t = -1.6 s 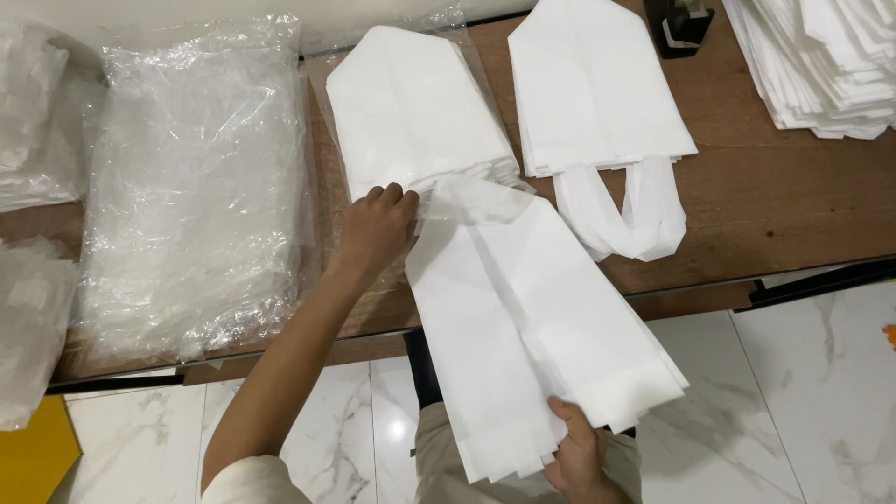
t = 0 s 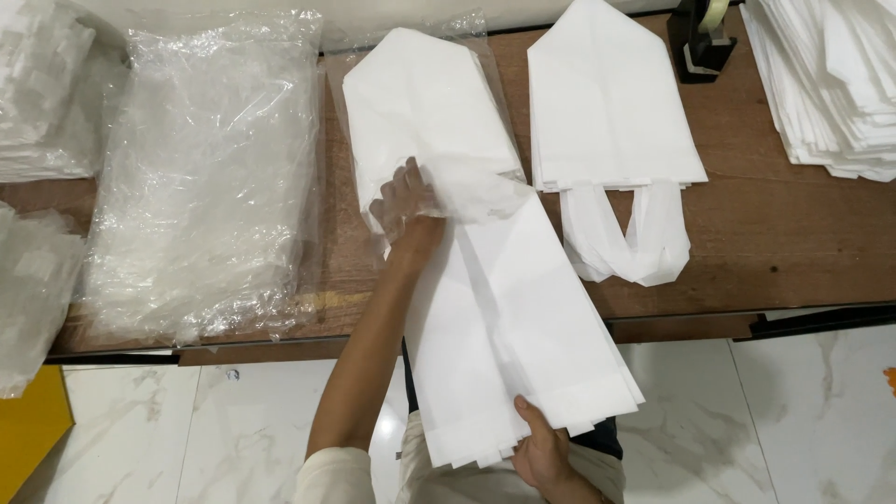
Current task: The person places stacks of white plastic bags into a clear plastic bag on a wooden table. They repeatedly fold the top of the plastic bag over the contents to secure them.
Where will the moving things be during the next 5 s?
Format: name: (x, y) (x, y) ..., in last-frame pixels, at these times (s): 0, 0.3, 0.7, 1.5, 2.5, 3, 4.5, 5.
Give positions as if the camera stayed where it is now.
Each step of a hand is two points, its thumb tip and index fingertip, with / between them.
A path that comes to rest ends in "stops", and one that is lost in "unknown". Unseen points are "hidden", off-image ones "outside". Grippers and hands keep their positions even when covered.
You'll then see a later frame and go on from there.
clear plastic packing bag: (424, 151) (425, 154) (427, 151) (424, 138) (410, 113) (419, 120) stops
bunch of white bags: (504, 322) (494, 305) (480, 288) (456, 206) (424, 131) (421, 117) stops
left hand: (438, 190)/(421, 183) (469, 187)/(441, 162) (468, 178)/(442, 149) (451, 240)/(469, 213) (403, 190)/(409, 185) (401, 201)/(414, 187) (424, 232)/(424, 233) (432, 232)/(434, 219)
right hand: (517, 399)/(517, 379) (501, 386)/(496, 374) (491, 366)/(488, 359) (472, 265)/(466, 255) (436, 174)/(424, 182) (422, 134)/(389, 151) (426, 216)/(417, 211) (454, 266)/(461, 268)

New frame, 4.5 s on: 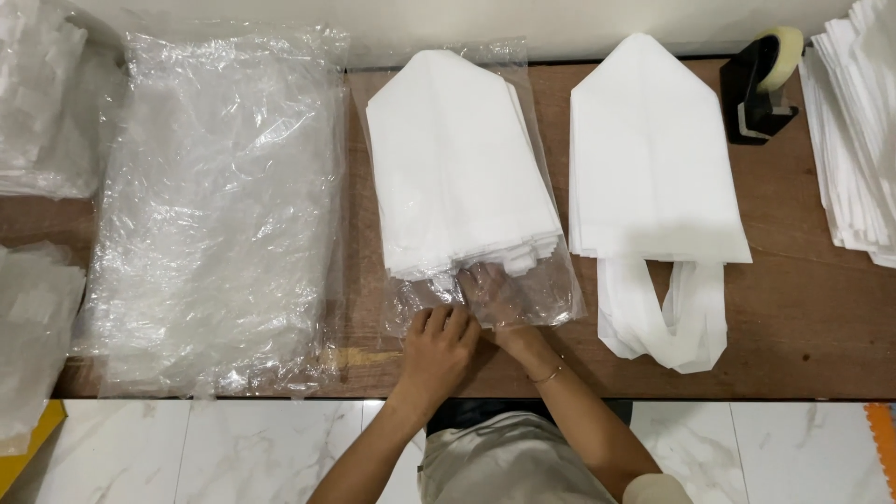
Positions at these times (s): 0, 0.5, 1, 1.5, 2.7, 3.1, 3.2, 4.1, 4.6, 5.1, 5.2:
clear plastic packing bag: (462, 189) (468, 188) (472, 195) (472, 195) (472, 195) (467, 200) (470, 203) (472, 205) (477, 208) (487, 216) (479, 210)
bunch of white bags: (652, 154) (652, 154) (657, 155) (704, 162) (705, 291) (671, 401) (661, 403) (546, 425) (535, 411) (544, 378) (542, 378)
left hand: (472, 328)/(471, 326) (484, 336)/(487, 322) (682, 249)/(645, 213) (711, 283)/(715, 213) (580, 348)/(619, 330) (483, 295)/(491, 306) (507, 279)/(497, 292) (521, 279)/(521, 290) (576, 299)/(551, 301) (488, 317)/(514, 306) (461, 304)/(477, 299)
right hand: (467, 293)/(456, 283) (499, 361)/(504, 358) (720, 227)/(760, 221) (847, 189)/(872, 173) (744, 358)/(727, 340) outside/(716, 499) unknown

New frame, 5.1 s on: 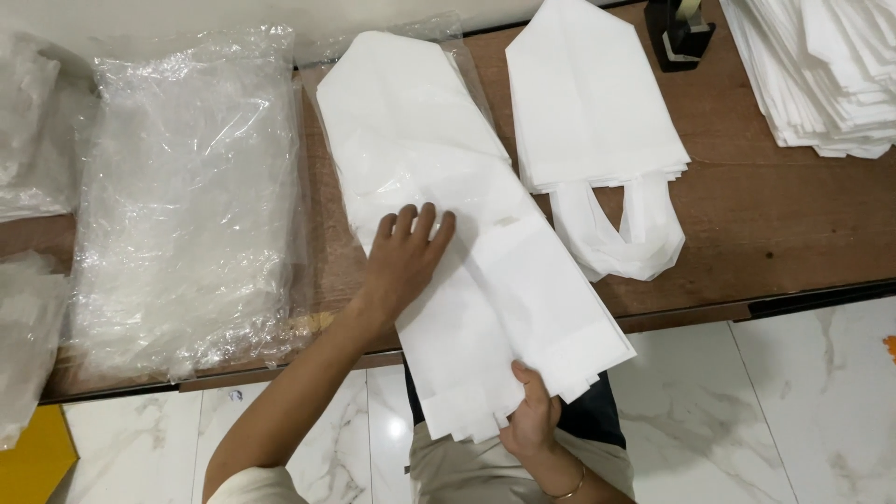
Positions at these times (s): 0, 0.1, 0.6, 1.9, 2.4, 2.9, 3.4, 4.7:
clear plastic packing bag: (414, 146) (409, 146) (410, 143) (382, 125) (385, 124) (367, 103) (403, 132) (392, 125)
bunch of white bags: (493, 294) (490, 295) (463, 273) (374, 107) (368, 91) (368, 91) (396, 104) (399, 117)
left hand: (423, 235)/(445, 218) (400, 231)/(413, 223) (388, 219)/(394, 208) (379, 222)/(385, 212) (408, 235)/(409, 237) (318, 145)/(310, 131) (299, 25)/(304, 54) (423, 212)/(425, 212)
right hand: (516, 365)/(518, 349) (519, 366)/(521, 356) (486, 355)/(481, 352) (402, 184)/(399, 188) (393, 227)/(394, 239) (463, 201)/(443, 209) (436, 9)/(449, 24) (391, 233)/(385, 221)

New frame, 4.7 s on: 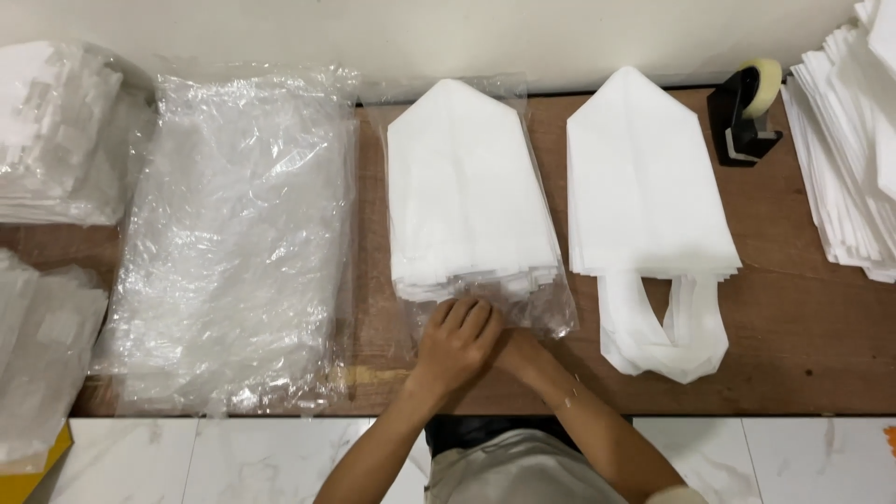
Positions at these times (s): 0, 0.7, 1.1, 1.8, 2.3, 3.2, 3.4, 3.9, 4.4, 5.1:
bunch of white bags: (645, 176) (645, 176) (645, 176) (655, 181) (702, 185) (695, 248) (703, 278) (692, 250) (723, 297) (666, 307)
left hand: (497, 314)/(497, 312) (489, 323)/(491, 325) (554, 355)/(556, 314) (660, 244)/(622, 215) (718, 284)/(687, 210) (693, 340)/(705, 334) (682, 361)/(708, 352) (639, 301)/(710, 309) (713, 371)/(754, 383) (639, 382)/(682, 375)
right hand: (455, 318)/(449, 304) (460, 298)/(465, 292) (543, 376)/(537, 371) (721, 241)/(749, 234) (812, 181)/(814, 183) (716, 310)/(708, 309) (710, 331)/(708, 324) (818, 436)/(844, 407) (829, 337)/(771, 311) (711, 364)/(698, 346)

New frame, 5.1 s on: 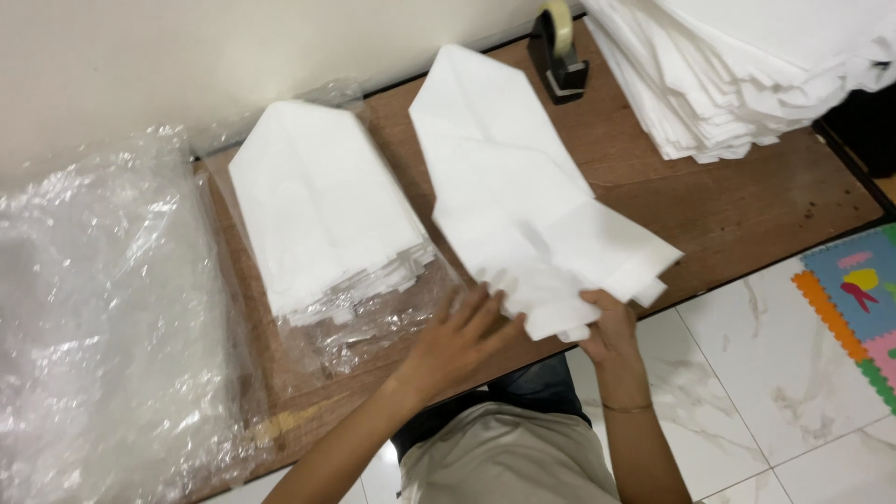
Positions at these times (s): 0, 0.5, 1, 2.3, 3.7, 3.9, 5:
clear plastic packing bag: (333, 228) (325, 222) (335, 223) (334, 223) (329, 232) (324, 229) (304, 228)
bunch of white bags: (546, 249) (579, 341) (495, 430) (428, 404) (370, 300) (346, 265) (301, 198)
left hand: (501, 332)/(526, 313) (360, 299)/(366, 297) (397, 275)/(381, 287) (401, 274)/(428, 258) (305, 356)/(307, 342) (313, 340)/(318, 320) (339, 313)/(344, 306)
right hand: (587, 287)/(577, 275) (646, 439)/(638, 431) outside (465, 474)/(459, 459) (387, 365)/(390, 338) (362, 332)/(360, 311) (356, 258)/(347, 267)

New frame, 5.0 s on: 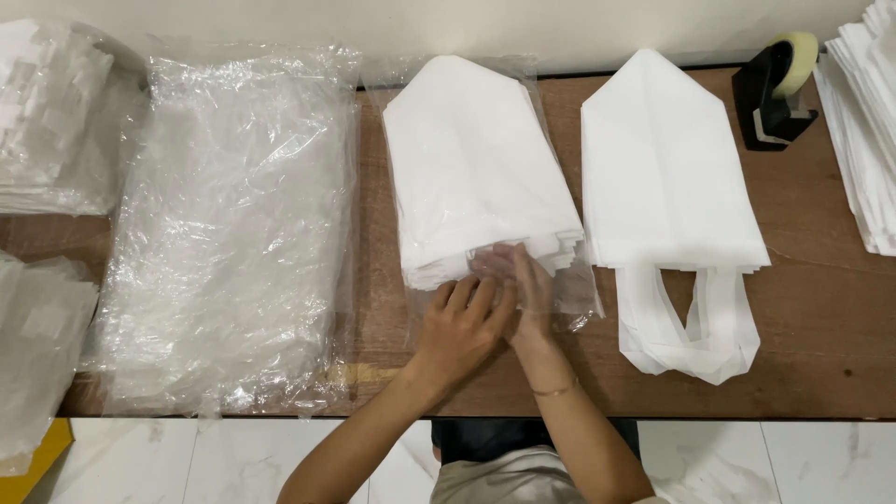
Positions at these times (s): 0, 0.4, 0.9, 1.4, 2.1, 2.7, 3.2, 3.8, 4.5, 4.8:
clear plastic packing bag: (479, 193) (481, 195) (484, 191) (482, 191) (506, 197) (506, 197) (506, 197) (506, 197) (489, 203) (497, 204)
bunch of white bags: (665, 168) (665, 168) (665, 168) (665, 168) (662, 167) (695, 187) (722, 214) (706, 267) (640, 382) (609, 436)
left hand: (502, 295)/(507, 290) (510, 302)/(509, 302) (505, 307)/(503, 307) (497, 326)/(497, 323) (702, 250)/(664, 215) (725, 262)/(756, 206) (760, 270)/(766, 269) (693, 340)/(728, 331) (553, 236)/(528, 242) (573, 234)/(540, 241)
right hand: (518, 243)/(495, 248) (487, 241)/(475, 252) (495, 269)/(483, 279) (480, 309)/(478, 271) (755, 238)/(784, 246) outside (850, 272)/(792, 251) (778, 327)/(761, 313) unknown

